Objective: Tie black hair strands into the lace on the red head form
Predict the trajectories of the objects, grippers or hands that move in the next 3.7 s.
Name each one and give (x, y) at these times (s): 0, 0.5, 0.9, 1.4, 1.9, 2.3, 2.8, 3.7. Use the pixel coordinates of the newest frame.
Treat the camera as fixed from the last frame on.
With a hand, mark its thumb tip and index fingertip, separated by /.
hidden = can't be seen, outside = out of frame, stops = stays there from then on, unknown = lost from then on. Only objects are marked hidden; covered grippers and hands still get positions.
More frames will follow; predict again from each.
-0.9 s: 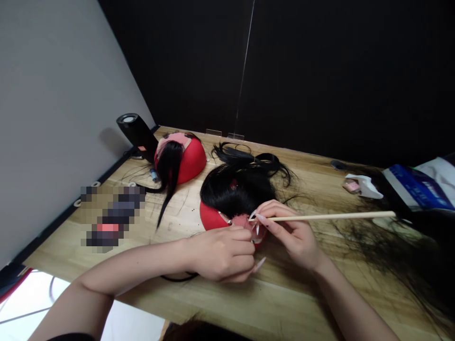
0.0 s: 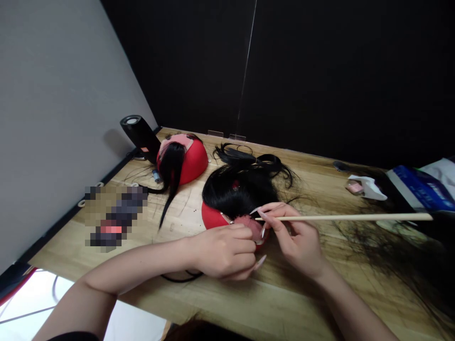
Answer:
long wooden ventilating hook: (343, 218) (354, 210) (391, 201) outside outside (308, 264) (396, 282) (329, 257)
thin bundle of black hair strands: (191, 278) (186, 282) (208, 264) (176, 269) (236, 252) (221, 264) (214, 260) (203, 271)
left hand: (260, 265)/(243, 265) (247, 251)/(238, 255) (214, 237)/(209, 245) (177, 221)/(166, 237) (284, 194)/(250, 209) (286, 195)/(245, 217) (242, 175)/(223, 207) (248, 203)/(234, 220)
right hand: (267, 218)/(262, 224) (270, 213)/(261, 217) (316, 195)/(315, 200) outside outside (246, 214)/(244, 213) (281, 199)/(285, 209) (238, 210)/(249, 217)

